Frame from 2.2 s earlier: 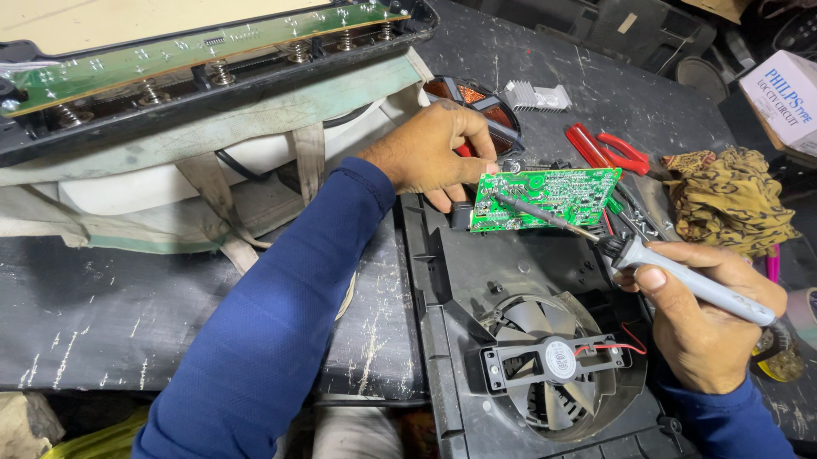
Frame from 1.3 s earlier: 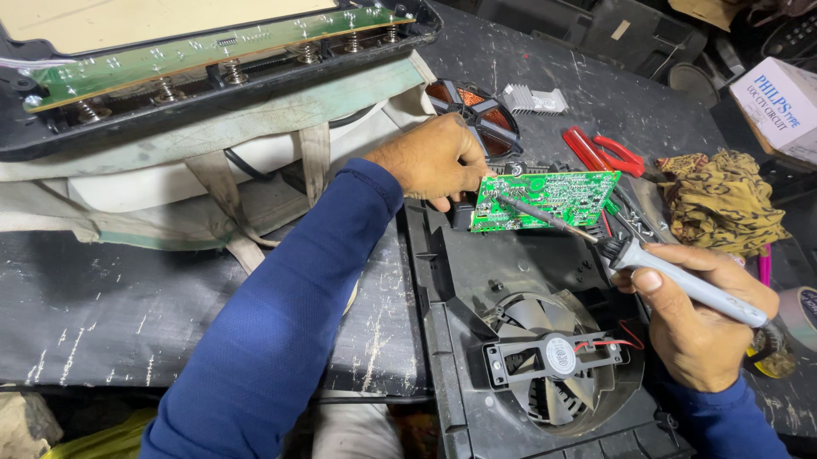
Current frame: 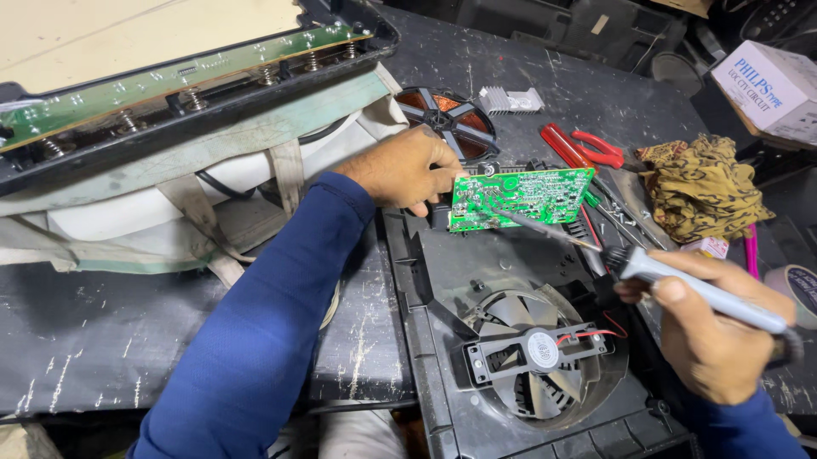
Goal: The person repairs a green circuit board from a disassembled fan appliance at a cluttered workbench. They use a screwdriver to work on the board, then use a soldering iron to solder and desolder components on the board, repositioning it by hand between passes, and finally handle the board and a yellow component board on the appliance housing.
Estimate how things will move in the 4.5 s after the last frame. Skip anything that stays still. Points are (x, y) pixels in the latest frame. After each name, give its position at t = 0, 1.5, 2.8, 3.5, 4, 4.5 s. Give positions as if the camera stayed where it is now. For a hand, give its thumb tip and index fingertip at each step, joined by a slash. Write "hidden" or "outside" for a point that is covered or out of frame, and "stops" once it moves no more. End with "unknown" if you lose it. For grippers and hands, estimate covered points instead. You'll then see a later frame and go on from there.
soldering iron with grey handle: (638, 264) hidden (579, 274) stops
left hand: (455, 179)/(455, 183) (469, 167)/(459, 187) (483, 165)/(468, 181) (483, 165)/(462, 182) (483, 172)/(465, 178) (482, 172)/(468, 163)
right hand: (672, 287)/(654, 266) (768, 325)/(763, 318) (588, 297)/(602, 262) (587, 292)/(606, 259) (584, 294)/(604, 261) (595, 291)/(612, 263)

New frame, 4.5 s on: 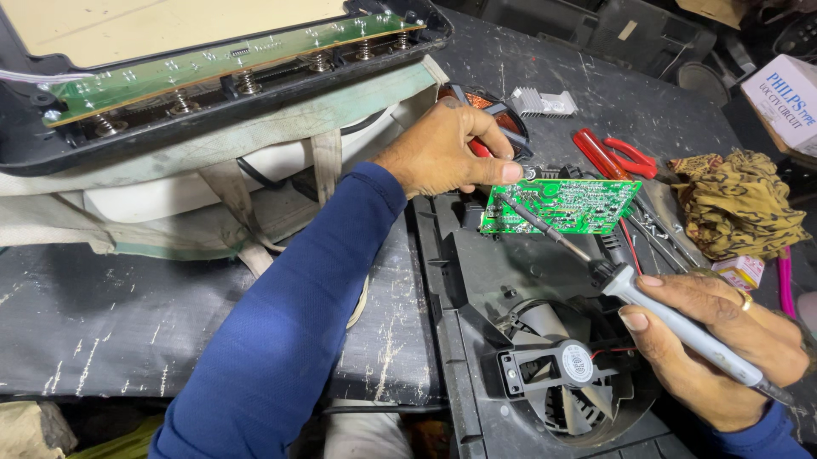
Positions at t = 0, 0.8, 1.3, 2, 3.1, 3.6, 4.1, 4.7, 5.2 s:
soldering iron with grey handle: (624, 283) (668, 234) (664, 171) (681, 244) (635, 286) (636, 286) (614, 291) (605, 285) (601, 287)
left hand: (520, 175)/(503, 165) (522, 187)/(510, 164) (523, 190)/(513, 176) (528, 196)/(502, 189) (527, 173)/(494, 183) (528, 178)/(493, 187) (517, 156)/(467, 188) stops
right hand: (635, 304)/(656, 277) (722, 228)/(684, 235) (704, 139)/(696, 166) (733, 242)/(713, 244) (647, 303)/(665, 271) (655, 305)/(671, 272) (625, 314)/(647, 287) (598, 334)/(632, 282) (604, 316)/(624, 279)

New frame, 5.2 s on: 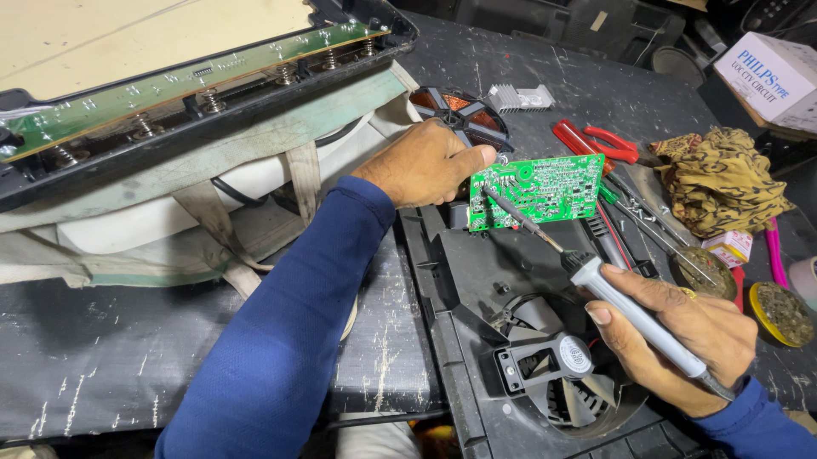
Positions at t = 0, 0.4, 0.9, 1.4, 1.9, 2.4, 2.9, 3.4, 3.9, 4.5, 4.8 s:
soldering iron with grey handle: (591, 274) (590, 274) (583, 284) (577, 289) (568, 298) (565, 299) (559, 295) (568, 281) (594, 282) (599, 299) (593, 290)
left hand: (492, 154)/(452, 191) (495, 155)/(459, 190) (498, 156)/(454, 195) (497, 154)/(453, 195) (493, 151)/(455, 192) (493, 149)/(457, 190) (486, 138)/(457, 186) (484, 140)/(457, 187) (492, 150)/(459, 184) (491, 159)/(460, 194) (493, 159)/(457, 197)
right hand: (597, 303)/(613, 263) (596, 306)/(610, 264) (589, 321)/(606, 274) (587, 320)/(605, 285) (580, 329)/(572, 305) (575, 333)/(562, 312) (588, 340)/(553, 305) (586, 310)/(569, 292) (594, 317)/(607, 289) (607, 328)/(631, 291) (600, 323)/(624, 285)

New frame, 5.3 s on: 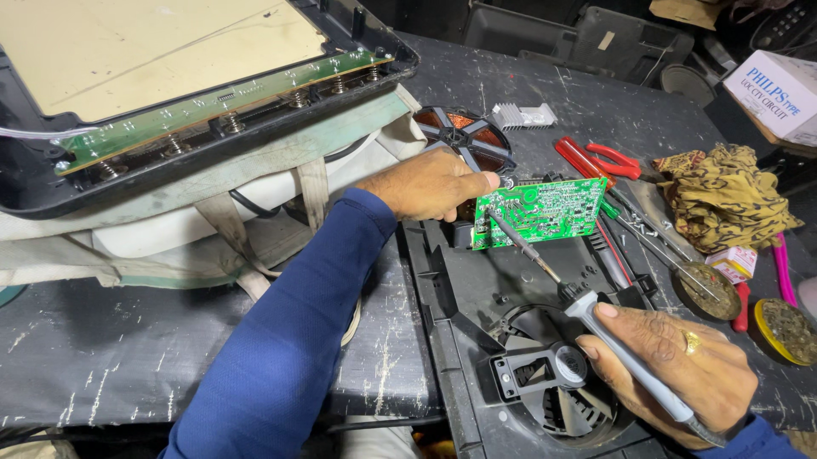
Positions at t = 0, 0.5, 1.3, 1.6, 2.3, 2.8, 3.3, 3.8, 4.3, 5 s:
small green circuit board: (539, 212) (539, 212) (537, 212) (538, 211) (539, 213) (540, 212) (541, 213) (541, 213) (519, 218) (530, 216)
soldering iron with grey handle: (583, 306) (582, 306) (557, 314) (563, 316) (561, 316) (563, 316) (574, 304) (591, 323) outside outside
left hand: (495, 176)/(458, 213) (498, 177)/(464, 210) (498, 178)/(456, 214) (499, 178)/(468, 207) (501, 180)/(471, 211) (500, 181)/(467, 212) (504, 181)/(451, 211) (502, 180)/(456, 207) (471, 190)/(444, 212) (481, 190)/(454, 212)
right hand: (587, 339)/(609, 304) (587, 339)/(608, 305) (555, 346)/(571, 313) (561, 350)/(582, 313) (560, 351)/(579, 312) (561, 352)/(584, 313) (567, 350)/(594, 302) (597, 356)/(622, 318) outside outside

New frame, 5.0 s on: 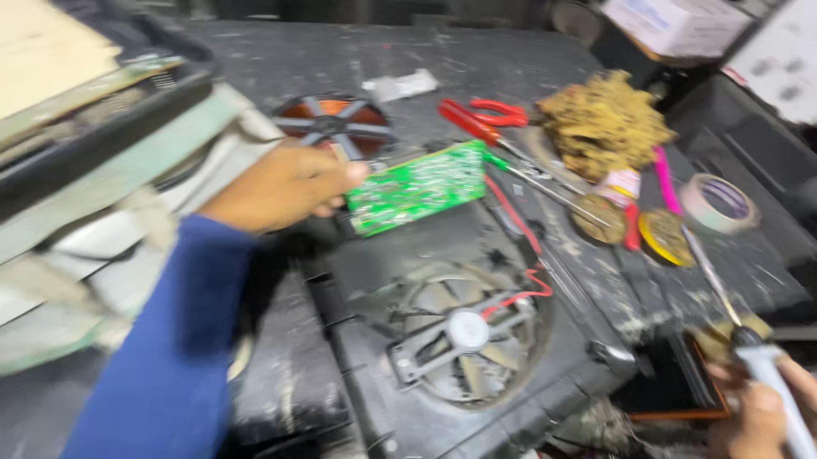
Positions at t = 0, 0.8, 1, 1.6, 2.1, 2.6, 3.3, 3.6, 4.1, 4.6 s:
soldering iron with grey handle: (753, 351) (512, 255) (520, 243) (522, 235) (526, 225) (533, 222) (536, 217) (535, 214) (529, 205) (528, 207)
left hand: (357, 174)/(346, 201) (383, 170)/(357, 199) (382, 170)/(358, 200) (385, 173)/(362, 198) (385, 176)/(364, 197) (387, 177)/(365, 201) (389, 180)/(360, 204) (388, 177)/(363, 202) (384, 169)/(363, 197) (385, 170)/(357, 203)
right hand: (753, 377)/(754, 334) (534, 280)/(536, 244) (540, 264)/(542, 229) (547, 253)/(541, 225) (559, 237)/(545, 221) (566, 228)/(547, 218) (574, 218)/(549, 214) (569, 211)/(546, 208) (555, 212)/(537, 194) (561, 206)/(538, 198)

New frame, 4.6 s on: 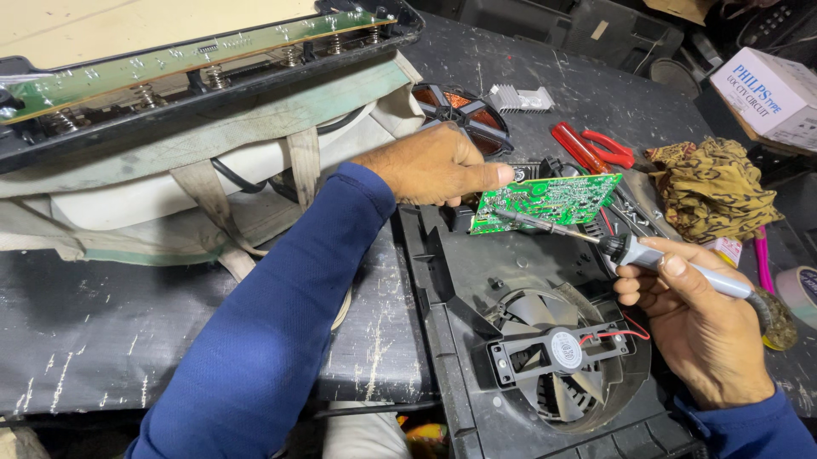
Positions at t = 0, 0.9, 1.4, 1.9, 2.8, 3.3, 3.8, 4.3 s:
soldering iron with grey handle: (633, 251) (639, 248) (636, 250) (643, 263) (641, 268) (637, 275) (616, 283) (599, 289)
left hand: (509, 176)/(461, 200) (507, 178)/(492, 169) (508, 179)/(489, 174) (512, 187)/(494, 182) (511, 178)/(452, 195) (511, 180)/(482, 182) (509, 166)/(451, 188) (503, 154)/(450, 185)
right hand: (674, 260)/(645, 245) (680, 259)/(649, 241) (667, 266)/(646, 242) (658, 286)/(651, 257) (659, 297)/(662, 268) (651, 300)/(656, 268) (624, 309)/(646, 274) (604, 319)/(624, 284)

